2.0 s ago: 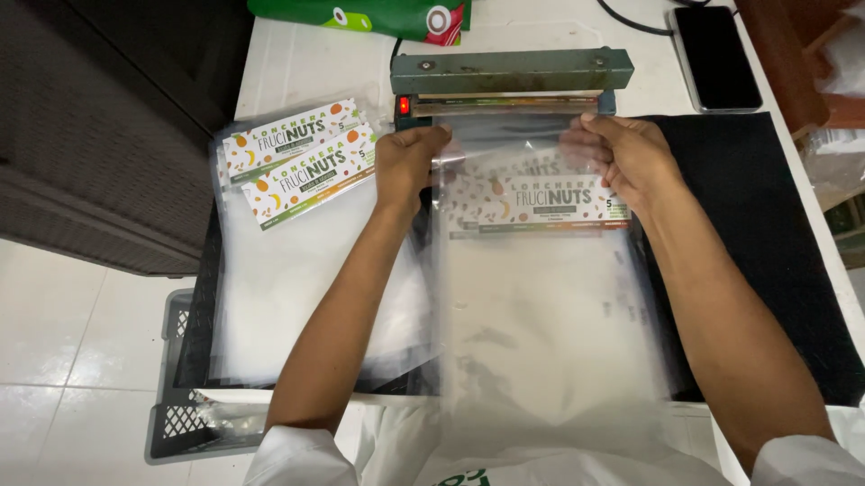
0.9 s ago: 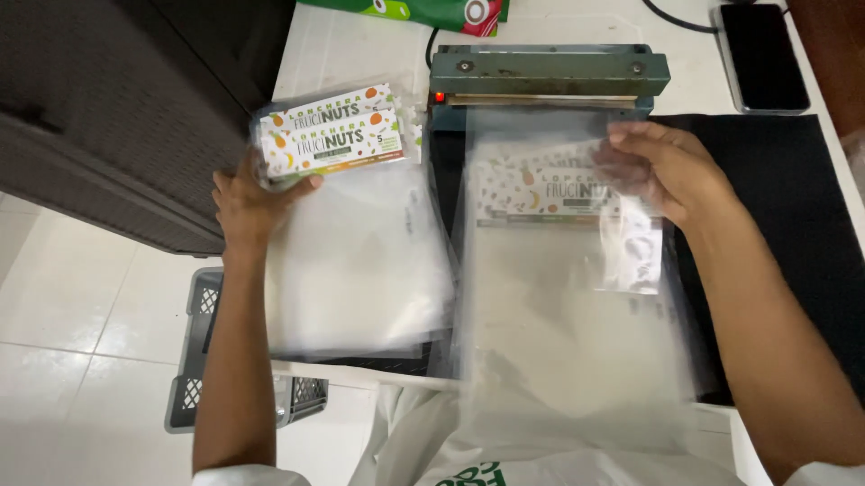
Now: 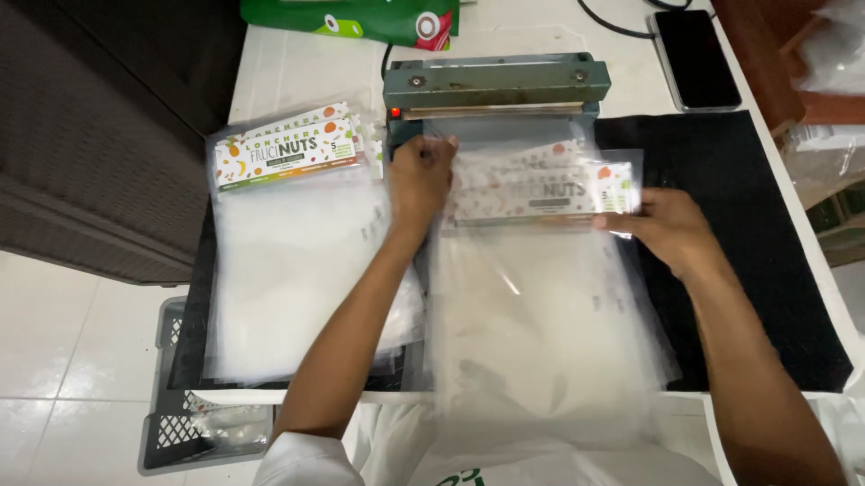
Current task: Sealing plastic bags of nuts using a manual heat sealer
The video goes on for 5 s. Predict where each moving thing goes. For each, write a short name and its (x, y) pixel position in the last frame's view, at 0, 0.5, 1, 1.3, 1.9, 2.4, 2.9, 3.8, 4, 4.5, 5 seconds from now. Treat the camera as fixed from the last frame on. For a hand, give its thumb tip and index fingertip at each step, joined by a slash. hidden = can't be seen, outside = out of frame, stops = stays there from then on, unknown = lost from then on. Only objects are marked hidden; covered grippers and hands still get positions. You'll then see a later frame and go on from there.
clear FruciNuts plastic bag: (524, 246) (407, 243) (308, 236) (308, 236) (308, 236) (308, 236) (308, 236) hidden hidden hidden hidden
clear FruciNuts plastic bag: (554, 286) (579, 265) (528, 258) (523, 244) (524, 248) (525, 246) (525, 246) (319, 245) stops
clear FruciNuts plastic bag: hidden hidden (536, 295) (536, 295) (536, 295) (545, 286) (585, 268) (527, 251) stops
left hand: (450, 141)/(447, 162) (362, 196)/(358, 202) (342, 164)/(351, 175) (431, 136)/(434, 147) (432, 124)/(436, 142) (430, 120)/(437, 147) (430, 137)/(434, 167) (435, 147)/(438, 163) (432, 134)/(436, 152) (431, 140)/(434, 150) (457, 158)/(455, 159)
right hand: (594, 223)/(606, 215) (630, 184)/(634, 181) (564, 144)/(566, 140) (558, 120)/(557, 127) (591, 144)/(582, 133) (608, 213)/(622, 197) (644, 173)/(659, 168) (561, 119)/(559, 133) (559, 121)/(556, 130) (598, 167)/(597, 143) (618, 194)/(613, 191)

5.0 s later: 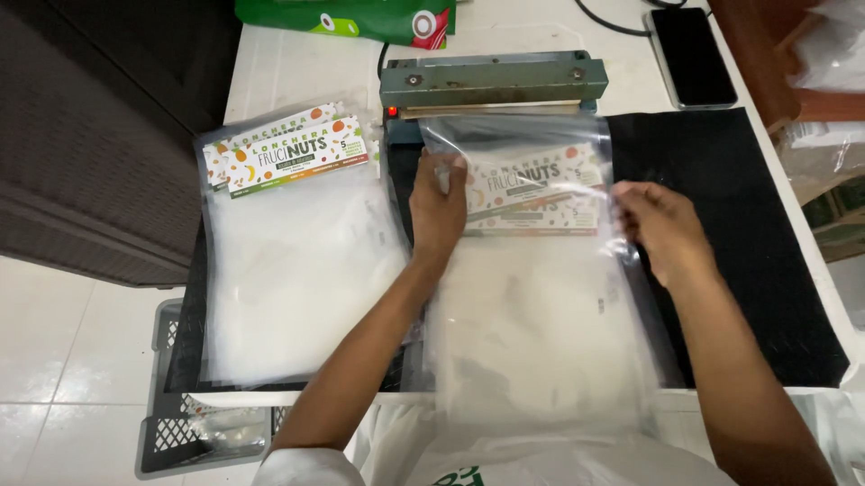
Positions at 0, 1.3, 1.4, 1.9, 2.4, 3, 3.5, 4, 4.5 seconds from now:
clear FruciNuts plastic bag: (530, 248) (520, 249) (474, 253) (313, 244) (313, 244) (313, 244) (313, 244) (313, 244) hidden
clear FruciNuts plastic bag: (547, 289) (552, 275) (560, 271) (538, 266) (529, 251) (524, 251) (525, 250) (526, 256) (328, 248)
clear FruciNuts plastic bag: hidden hidden hidden (535, 304) (535, 304) (535, 304) (554, 291) (570, 274) (558, 263)
left hand: (457, 160)/(455, 160) (427, 179)/(431, 200) (402, 204)/(396, 222) (254, 234)/(205, 241) (440, 137)/(441, 161) (436, 124)/(438, 138) (434, 122)/(440, 151) (435, 132)/(436, 166) (254, 214)/(240, 228)
right hand: (618, 194)/(613, 191) (599, 179)/(604, 183) (602, 179)/(614, 183) (589, 152)/(594, 143) (566, 121)/(563, 130) (596, 164)/(589, 142) (611, 213)/(612, 196) (622, 192)/(625, 186) (603, 172)/(599, 168)

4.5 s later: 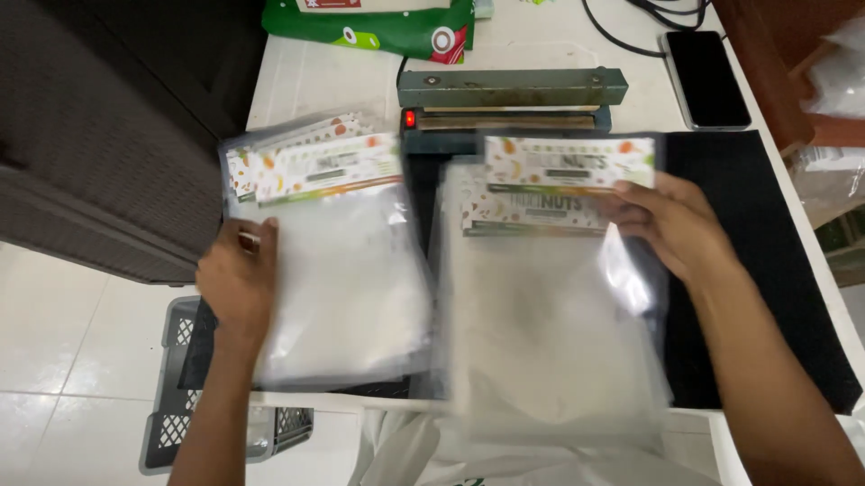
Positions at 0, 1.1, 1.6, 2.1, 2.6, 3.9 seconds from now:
clear FruciNuts plastic bag: (568, 277) (537, 260) (534, 260) (539, 260) (386, 255) (330, 252)
clear FruciNuts plastic bag: hidden (547, 303) (553, 299) (582, 285) (605, 279) (535, 264)
left hand: (270, 218)/(256, 231) (453, 137)/(456, 162) (449, 131)/(455, 162) (450, 135)/(456, 164) (325, 210)/(319, 224) (444, 142)/(449, 155)
right hand: (614, 188)/(610, 184) (583, 132)/(580, 137) (593, 240)/(621, 213) (633, 205)/(643, 199) (651, 194)/(657, 188) (606, 146)/(586, 138)

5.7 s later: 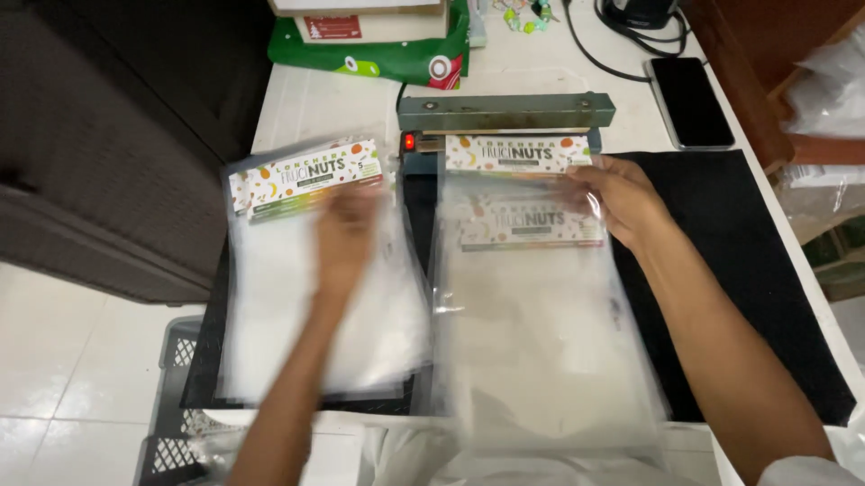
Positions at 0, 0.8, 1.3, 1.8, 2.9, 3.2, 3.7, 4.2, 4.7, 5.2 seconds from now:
clear FruciNuts plastic bag: (538, 281) (535, 276) (531, 273) (535, 277) (332, 264) (332, 264) (332, 264) (332, 264) (332, 264) hidden
clear FruciNuts plastic bag: hidden (542, 313) (558, 304) (575, 299) (535, 277) (533, 274) (532, 275) (533, 276) (420, 271) (334, 261)
clear FruciNuts plastic bag: hidden hidden hidden hidden (541, 307) (541, 307) (547, 307) (569, 293) (603, 286) (537, 278)
left hand: (354, 193)/(357, 192) (448, 157)/(454, 172) (448, 155)/(456, 172) (445, 157)/(457, 183) (433, 167)/(439, 179) (438, 156)/(443, 167) (440, 154)/(446, 170) (438, 149)/(452, 174) (358, 218)/(367, 219) (354, 186)/(369, 182)
right hand: (565, 169)/(567, 166) (595, 168)/(580, 165) (606, 238)/(623, 226) (624, 235)/(628, 226) (563, 152)/(559, 160) (566, 150)/(561, 155) (590, 241)/(611, 223) (622, 229)/(621, 220) (654, 202)/(649, 194) (564, 166)/(566, 167)

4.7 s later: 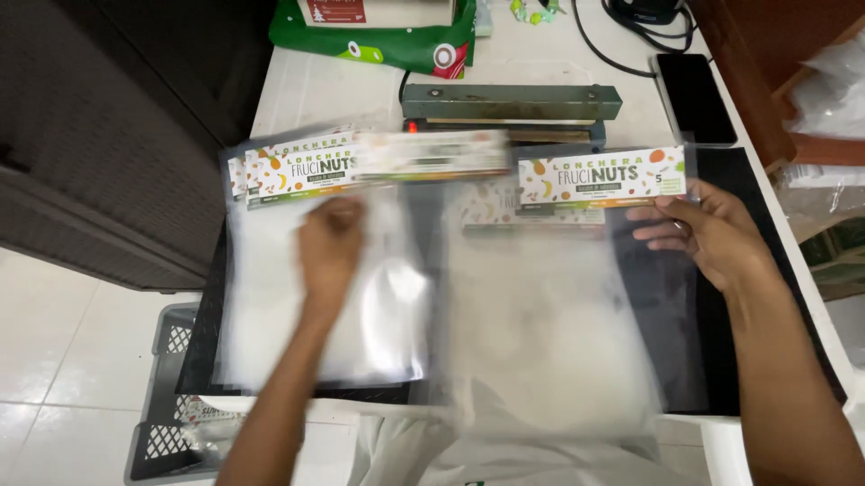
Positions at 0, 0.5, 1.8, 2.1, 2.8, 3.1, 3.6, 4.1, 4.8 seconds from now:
clear FruciNuts plastic bag: (419, 263) (333, 251) (333, 251) (333, 251) (333, 251) hidden hidden hidden hidden
clear FruciNuts plastic bag: (601, 281) (536, 272) (530, 267) (534, 266) (440, 268) (335, 253) stops
clear FruciNuts plastic bag: hidden (541, 299) (561, 291) (574, 289) (604, 282) (553, 278) (537, 269) (536, 266) (529, 268)
left hand: (358, 209)/(367, 210) (354, 176)/(369, 173) (440, 143)/(430, 184) (442, 145)/(437, 183) (370, 220)/(378, 209) (271, 223)/(247, 224) (441, 162)/(447, 180) (446, 146)/(451, 163) (446, 140)/(459, 164)
right hand: (654, 198)/(649, 191) (566, 161)/(568, 162) (609, 224)/(622, 206) (631, 200)/(628, 203) (643, 202)/(648, 198) (592, 184)/(589, 175) (568, 147)/(564, 156) (584, 152)/(574, 150) (612, 234)/(615, 216)

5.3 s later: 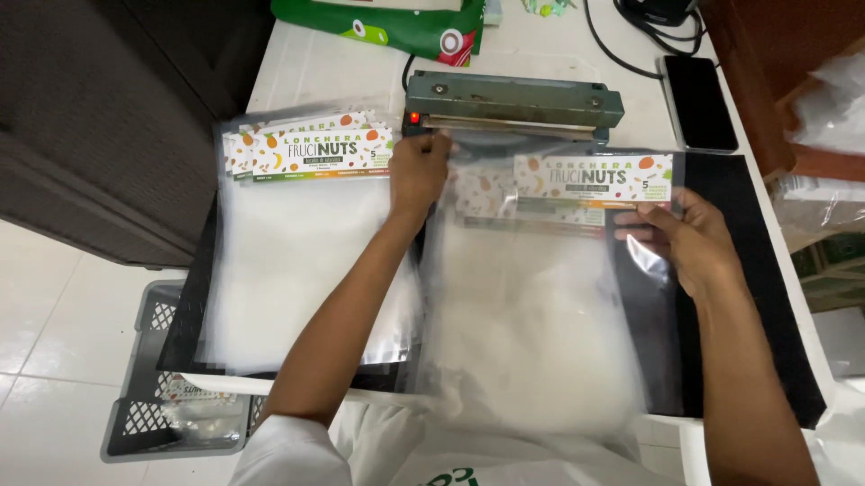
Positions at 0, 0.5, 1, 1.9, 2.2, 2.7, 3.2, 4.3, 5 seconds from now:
clear FruciNuts plastic bag: (520, 259) (328, 239) (320, 234) (320, 234) (320, 234) (320, 234) hidden hidden hidden
clear FruciNuts plastic bag: (581, 281) (551, 273) (523, 265) (521, 262) (522, 260) (526, 263) (336, 236) (323, 235) (323, 235)
clear FruciNuts plastic bag: hidden hidden (532, 298) (534, 292) (546, 289) (585, 282) (566, 276) (525, 262) (526, 262)
clear FruciNuts plastic bag: hidden hidden hidden hidden hidden hidden (536, 295) (536, 295) (566, 282)
left hand: (444, 135)/(449, 159) (246, 189)/(226, 201) (445, 142)/(447, 158) (444, 127)/(448, 142) (445, 124)/(451, 153) (444, 130)/(445, 158) (258, 191)/(249, 207) (442, 127)/(442, 142) (443, 126)/(445, 152)
right hand: (639, 202)/(647, 203) (608, 191)/(604, 181) (565, 139)/(559, 146) (588, 235)/(612, 216) (610, 235)/(622, 216) (645, 197)/(656, 213) (623, 188)/(615, 184) (602, 167)/(594, 160) (622, 218)/(626, 210)

